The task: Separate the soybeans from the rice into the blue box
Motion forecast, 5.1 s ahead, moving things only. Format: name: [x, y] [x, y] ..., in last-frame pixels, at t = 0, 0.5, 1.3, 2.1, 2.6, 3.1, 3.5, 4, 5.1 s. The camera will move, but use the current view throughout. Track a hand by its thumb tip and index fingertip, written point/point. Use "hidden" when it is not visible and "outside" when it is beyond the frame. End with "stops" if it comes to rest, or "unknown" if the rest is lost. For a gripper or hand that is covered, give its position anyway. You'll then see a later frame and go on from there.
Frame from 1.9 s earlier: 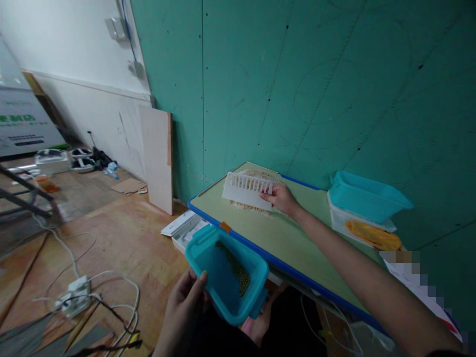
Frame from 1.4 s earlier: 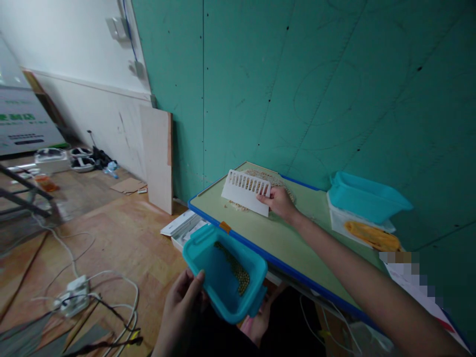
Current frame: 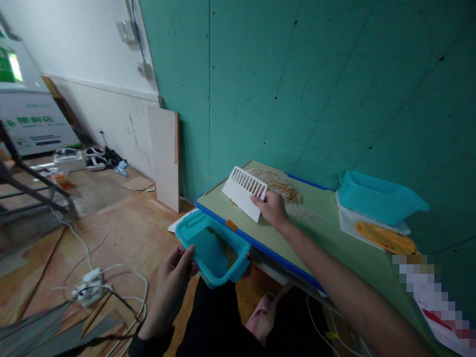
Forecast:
small blue plastic box: [213, 248] [207, 247] [206, 244] [212, 249] [220, 255] stops
white slotted plastic scraper: [245, 193] [241, 194] [235, 199] [250, 195] [249, 197] [248, 198] [247, 200] [245, 202] [240, 210]
left hand: [194, 248]/[193, 257] [188, 245]/[183, 257] [186, 237]/[183, 242] [195, 247]/[193, 255] [207, 264]/[204, 272] [206, 265]/[206, 271] [206, 265]/[207, 272] [206, 265]/[206, 272] [203, 254]/[203, 258]
right hand: [252, 198]/[253, 199] [248, 198]/[249, 200] [243, 205]/[244, 209] [261, 205]/[260, 205] unknown

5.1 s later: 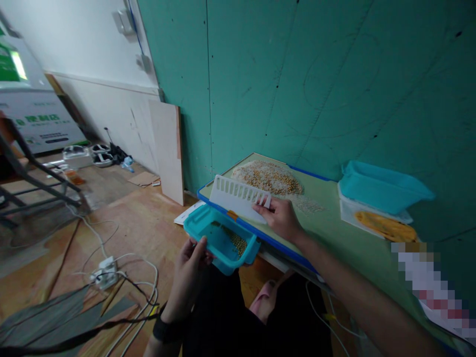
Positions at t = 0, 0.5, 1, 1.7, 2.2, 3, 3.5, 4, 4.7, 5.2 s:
small blue plastic box: [221, 239] [229, 247] [229, 247] [229, 247] [229, 247] [229, 247] [229, 247] [230, 247] [237, 252] [239, 253]
white slotted plastic scraper: [240, 199] [266, 179] [263, 183] [260, 186] [255, 189] [251, 191] [248, 193] [248, 194] [250, 196] [269, 202]
left hand: [206, 240]/[206, 244] [214, 252]/[213, 261] [215, 253]/[215, 262] [215, 252]/[215, 259] [215, 252]/[214, 260] [214, 252]/[214, 261] [215, 253]/[214, 260] [216, 253]/[215, 261] [220, 251]/[220, 260] [223, 250]/[220, 261]
right hand: [255, 205]/[254, 206] [277, 186]/[278, 185] [274, 189]/[275, 190] [269, 191]/[270, 191] [266, 194]/[267, 193] [262, 196]/[263, 194] [260, 198]/[261, 196] [259, 199]/[260, 198] [262, 201]/[263, 200] [284, 209]/[284, 207]

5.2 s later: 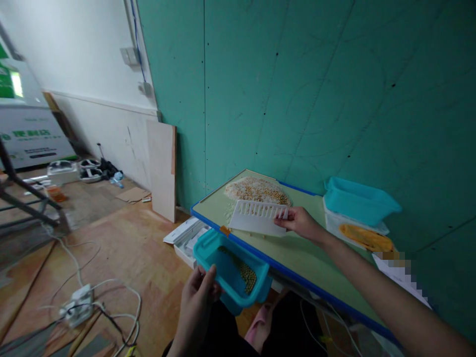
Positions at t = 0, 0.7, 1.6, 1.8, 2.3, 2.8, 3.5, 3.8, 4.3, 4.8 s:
small blue plastic box: [231, 269] [252, 282] [226, 265] [224, 264] [220, 262] [224, 266] [226, 271] [234, 276] [239, 274] [239, 274]
white slotted plastic scraper: [259, 217] [287, 259] [270, 228] [268, 231] [263, 236] [244, 239] [263, 198] [264, 200] [263, 202] [260, 204]
left hand: [215, 266]/[212, 279] [235, 273]/[234, 285] [213, 266]/[209, 278] [211, 265]/[209, 278] [207, 262]/[205, 276] [209, 268]/[207, 280] [212, 276]/[212, 284] [220, 281]/[218, 295] [226, 281]/[224, 293] [225, 280]/[224, 292]
right hand: [272, 223]/[273, 221] [307, 272]/[299, 267] [285, 240]/[282, 239] [283, 243]/[280, 242] [276, 248]/[274, 248] [261, 252]/[254, 247] [274, 203]/[276, 203] [275, 205]/[277, 203] [274, 206]/[275, 203] [272, 208]/[273, 203]

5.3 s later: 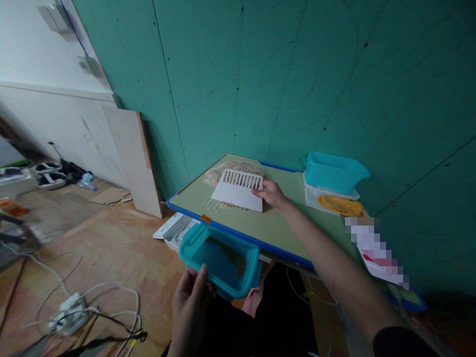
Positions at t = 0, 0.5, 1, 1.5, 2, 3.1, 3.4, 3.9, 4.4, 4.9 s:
white slotted plastic scraper: [238, 189] [236, 191] [235, 194] [234, 195] [243, 187] [263, 219] [257, 224] [258, 214] [260, 218] [264, 222]
right hand: [250, 191]/[251, 187] [248, 193]/[250, 189] [247, 195]/[248, 191] [246, 195]/[247, 191] [256, 188]/[258, 186] [278, 230]/[280, 228] [274, 234]/[275, 233] [272, 222]/[275, 222] [275, 226]/[277, 224] [279, 231]/[281, 229]

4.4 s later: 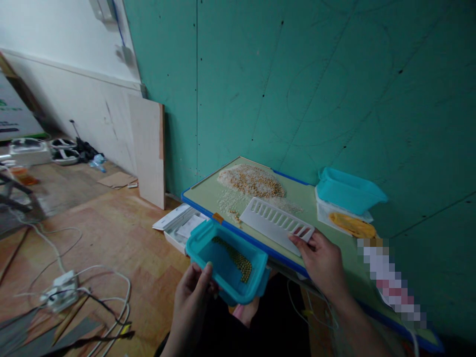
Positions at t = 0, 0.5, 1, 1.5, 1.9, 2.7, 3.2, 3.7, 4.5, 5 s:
white slotted plastic scraper: [276, 225] [280, 229] [277, 233] [275, 229] [274, 228] [266, 220] [265, 222] [266, 223] [276, 208] [270, 213]
right hand: [292, 236]/[293, 234] [296, 242]/[297, 240] [295, 246]/[294, 244] [292, 241]/[292, 240] [291, 239]/[292, 239] [281, 232]/[283, 232] [280, 236]/[281, 236] [282, 233]/[283, 234] [288, 219]/[290, 215] [283, 222]/[285, 219]

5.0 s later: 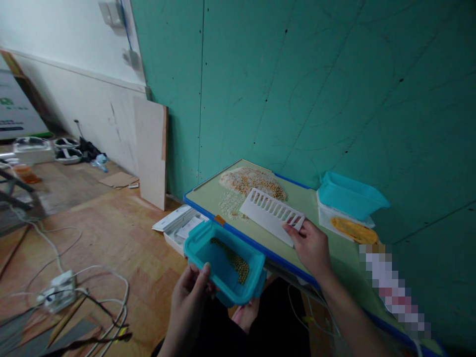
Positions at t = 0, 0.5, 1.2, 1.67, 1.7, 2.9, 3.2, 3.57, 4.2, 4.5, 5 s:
small blue plastic box: [225, 263] [224, 262] [226, 261] [225, 261] [225, 261] [220, 259] [220, 259] [221, 258] [216, 259] stops
white slotted plastic scraper: [271, 215] [270, 219] [266, 220] [261, 225] [261, 225] [254, 212] [253, 211] [248, 217] [260, 207] [258, 208] [254, 211]
left hand: [209, 268]/[208, 277] [208, 266]/[208, 277] [209, 265]/[209, 275] [209, 267]/[208, 278] [209, 267]/[208, 278] [202, 265]/[202, 276] [203, 263]/[203, 275] [204, 263]/[203, 275] [199, 265]/[198, 276] stops
right hand: [285, 225]/[286, 222] [284, 227]/[285, 225] [280, 229]/[281, 226] [277, 234]/[277, 232] [277, 235]/[277, 233] [268, 220]/[268, 218] [266, 221]/[266, 219] [263, 224]/[263, 224] [273, 214]/[274, 210] [271, 215]/[273, 212] [268, 219]/[269, 215]

